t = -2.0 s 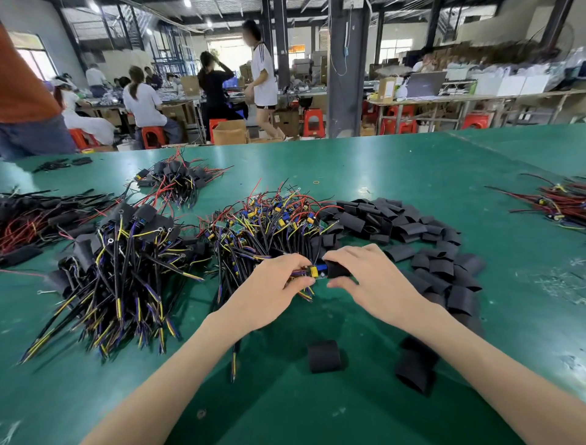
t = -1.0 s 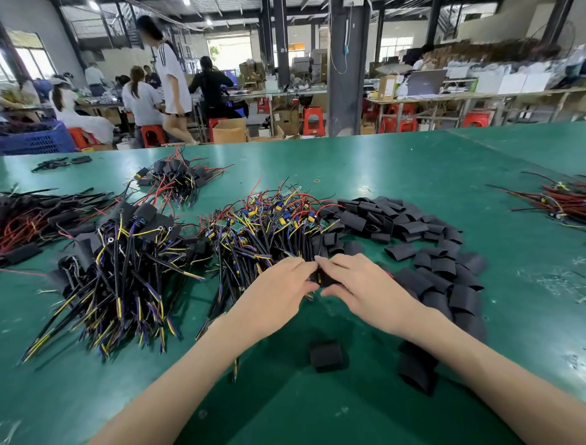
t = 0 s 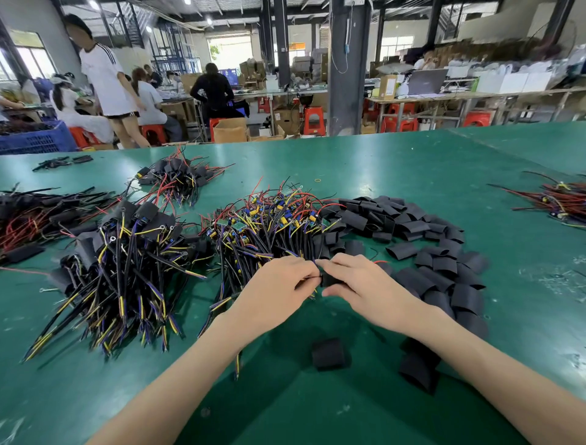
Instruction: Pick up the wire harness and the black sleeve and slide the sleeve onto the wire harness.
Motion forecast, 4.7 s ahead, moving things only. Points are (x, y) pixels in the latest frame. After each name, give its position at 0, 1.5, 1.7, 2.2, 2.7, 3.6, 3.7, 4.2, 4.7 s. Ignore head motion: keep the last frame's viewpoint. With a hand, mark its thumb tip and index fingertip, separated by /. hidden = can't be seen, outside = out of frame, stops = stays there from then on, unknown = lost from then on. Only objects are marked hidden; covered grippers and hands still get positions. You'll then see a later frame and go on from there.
wire harness with small circuit board: (313, 275) hidden hidden hidden (284, 129) (257, 220) (258, 217) (258, 220) (264, 225)
black sleeve: (329, 277) (374, 272) (374, 272) (368, 270) (365, 257) (355, 252) (356, 252) (355, 250) (359, 248)
left hand: (317, 274)/(314, 280) (140, 234)/(118, 207) (160, 218)/(150, 189) (285, 207)/(279, 214) (276, 139)/(279, 134) (254, 206)/(262, 210) (252, 206)/(260, 209) (253, 207)/(262, 211) (260, 213)/(267, 213)
right hand: (320, 284)/(313, 256) (378, 252)/(384, 234) (381, 274)/(355, 258) (364, 278)/(356, 257) (356, 263)/(359, 247) (346, 260)/(350, 241) stops

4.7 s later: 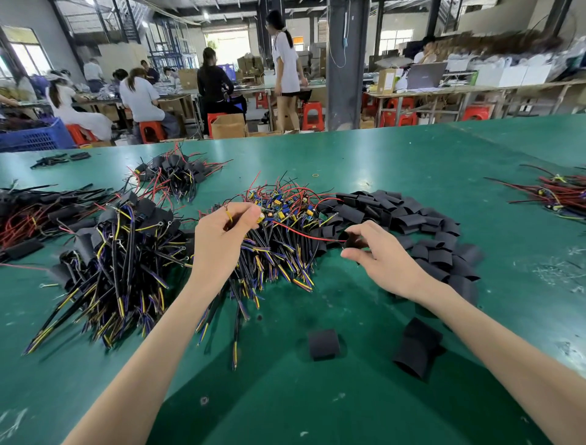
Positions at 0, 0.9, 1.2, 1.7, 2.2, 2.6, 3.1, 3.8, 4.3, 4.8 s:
wire harness with small circuit board: (260, 218) (311, 242) (311, 247) (310, 256) (297, 256) (296, 258) (239, 200) (133, 255) hidden hidden
black sleeve: (355, 241) (335, 246) (334, 247) (327, 256) (326, 261) (325, 265) (263, 194) hidden hidden hidden
left hand: (256, 207)/(263, 207) (302, 235)/(310, 238) (302, 232)/(308, 250) (306, 244)/(308, 252) (310, 257)/(301, 263) (310, 260)/(308, 263) (243, 198)/(248, 187) (137, 217)/(125, 190) (271, 206)/(277, 200) (278, 206)/(270, 196)
right hand: (341, 252)/(343, 233) (322, 260)/(326, 234) (330, 263)/(326, 235) (319, 268)/(315, 242) (318, 272)/(313, 248) (317, 275)/(312, 252) (337, 247)/(343, 214) (353, 252)/(343, 231) (348, 261)/(347, 244) (364, 265)/(347, 243)

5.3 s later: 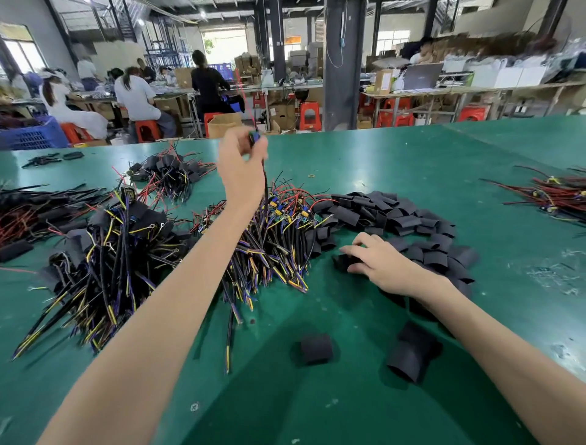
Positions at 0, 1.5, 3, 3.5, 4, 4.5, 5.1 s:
wire harness with small circuit board: (255, 139) (257, 235) (298, 259) (301, 261) (305, 264) (292, 269) (288, 260)
black sleeve: (345, 262) (347, 248) (327, 259) (325, 263) (325, 265) (321, 271) (315, 261)
left hand: (260, 143)/(256, 137) (266, 232)/(267, 231) (295, 263)/(298, 249) (299, 266)/(302, 243) (302, 271)/(310, 235) (302, 272)/(309, 230) (293, 262)/(300, 250)
right hand: (346, 265)/(339, 246) (335, 257)/(340, 245) (324, 271)/(323, 248) (321, 276)/(319, 252) (318, 277)/(316, 255) (315, 283)/(311, 261) (314, 274)/(311, 246)

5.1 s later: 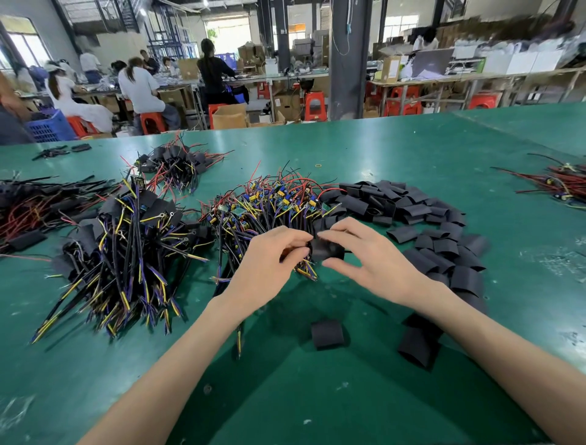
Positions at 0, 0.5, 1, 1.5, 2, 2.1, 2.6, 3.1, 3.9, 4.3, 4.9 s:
wire harness with small circuit board: (298, 248) (133, 178) hidden hidden hidden hidden hidden hidden hidden hidden hidden
black sleeve: (325, 249) (148, 168) (154, 182) (160, 196) stops
wire harness with small circuit board: hidden hidden hidden hidden hidden hidden (271, 148) (271, 202) (268, 207) stops
black sleeve: hidden hidden hidden hidden hidden hidden (365, 244) (370, 228) (357, 235) (347, 241) (351, 231)
left hand: (303, 249)/(310, 238) (128, 182)/(130, 171) (176, 202)/(183, 186) (274, 226)/(269, 215) (271, 206)/(255, 201) (276, 208)/(252, 203) (267, 172)/(268, 168) (282, 210)/(273, 193) (279, 210)/(279, 200) (281, 208)/(281, 198) (279, 213)/(279, 201)
right hand: (324, 262)/(320, 234) (372, 231)/(379, 208) (395, 249)/(417, 237) (375, 251)/(362, 228) (370, 241)/(362, 236) (367, 239)/(361, 237) (367, 226)/(367, 205) (358, 232)/(366, 205) (344, 252)/(349, 230) (334, 260)/(340, 238) (346, 240)/(349, 224)

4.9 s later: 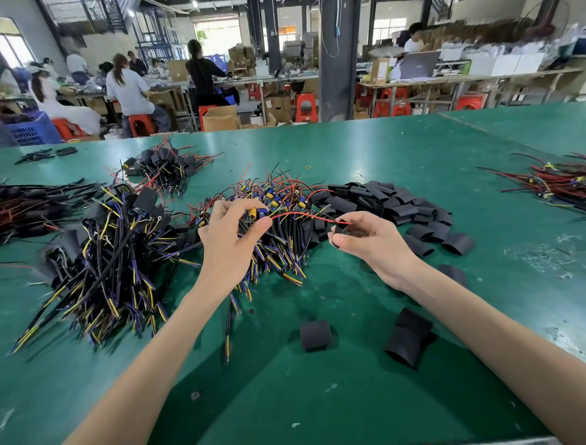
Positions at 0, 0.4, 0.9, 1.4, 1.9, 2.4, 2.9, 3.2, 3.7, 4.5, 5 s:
wire harness with small circuit board: (257, 213) (254, 212) (266, 220) (295, 239) (309, 242) (311, 246) (310, 245) (297, 247) (227, 193) hidden hidden
black sleeve: (339, 233) (343, 227) (343, 232) (328, 246) (330, 243) (330, 245) (327, 244) (321, 248) (250, 180) hidden hidden
black sleeve: hidden hidden hidden hidden hidden hidden hidden hidden (377, 264) (371, 256) (365, 253)
left hand: (266, 216)/(266, 204) (263, 215)/(263, 202) (276, 227)/(274, 212) (307, 248)/(300, 229) (303, 243)/(308, 224) (304, 250)/(308, 239) (301, 247)/(306, 229) (302, 251)/(310, 235) (233, 192)/(237, 173) (168, 198)/(166, 175) (243, 211)/(236, 199)
right hand: (333, 242)/(336, 226) (336, 241)/(339, 223) (333, 249)/(335, 226) (315, 261)/(318, 237) (317, 257)/(315, 233) (315, 259)/(314, 236) (312, 260)/(311, 234) (309, 263)/(307, 238) (348, 215)/(354, 185) (362, 263)/(371, 256) (358, 256)/(363, 245)

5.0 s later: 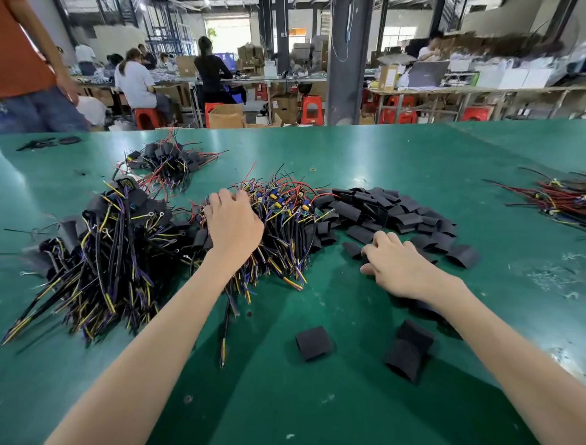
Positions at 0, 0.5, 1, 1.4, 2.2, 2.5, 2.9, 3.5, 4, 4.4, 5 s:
wire harness with small circuit board: hidden hidden hidden (282, 201) (297, 157) (280, 111) (263, 194) (265, 206) (259, 209) (296, 231) (311, 244)
black sleeve: (368, 261) (363, 261) (363, 261) (365, 258) (361, 258) (363, 242) (359, 239) (360, 227) (349, 225) (346, 240) (333, 247)
left hand: (246, 211)/(239, 198) (205, 257)/(198, 236) (210, 237)/(201, 215) (279, 207)/(270, 201) (278, 162)/(275, 164) (262, 132)/(284, 105) (272, 197)/(266, 196) (272, 209)/(280, 204) (265, 213)/(269, 205) (296, 238)/(305, 219) (308, 251)/(314, 234)
right hand: (361, 263)/(365, 252) (354, 262)/(359, 251) (354, 264)/(359, 252) (353, 261)/(361, 250) (351, 259)/(359, 249) (353, 246)/(360, 233) (347, 246)/(355, 229) (344, 239)/(345, 219) (342, 240)/(343, 216) (333, 251)/(331, 224) (321, 260)/(321, 230)

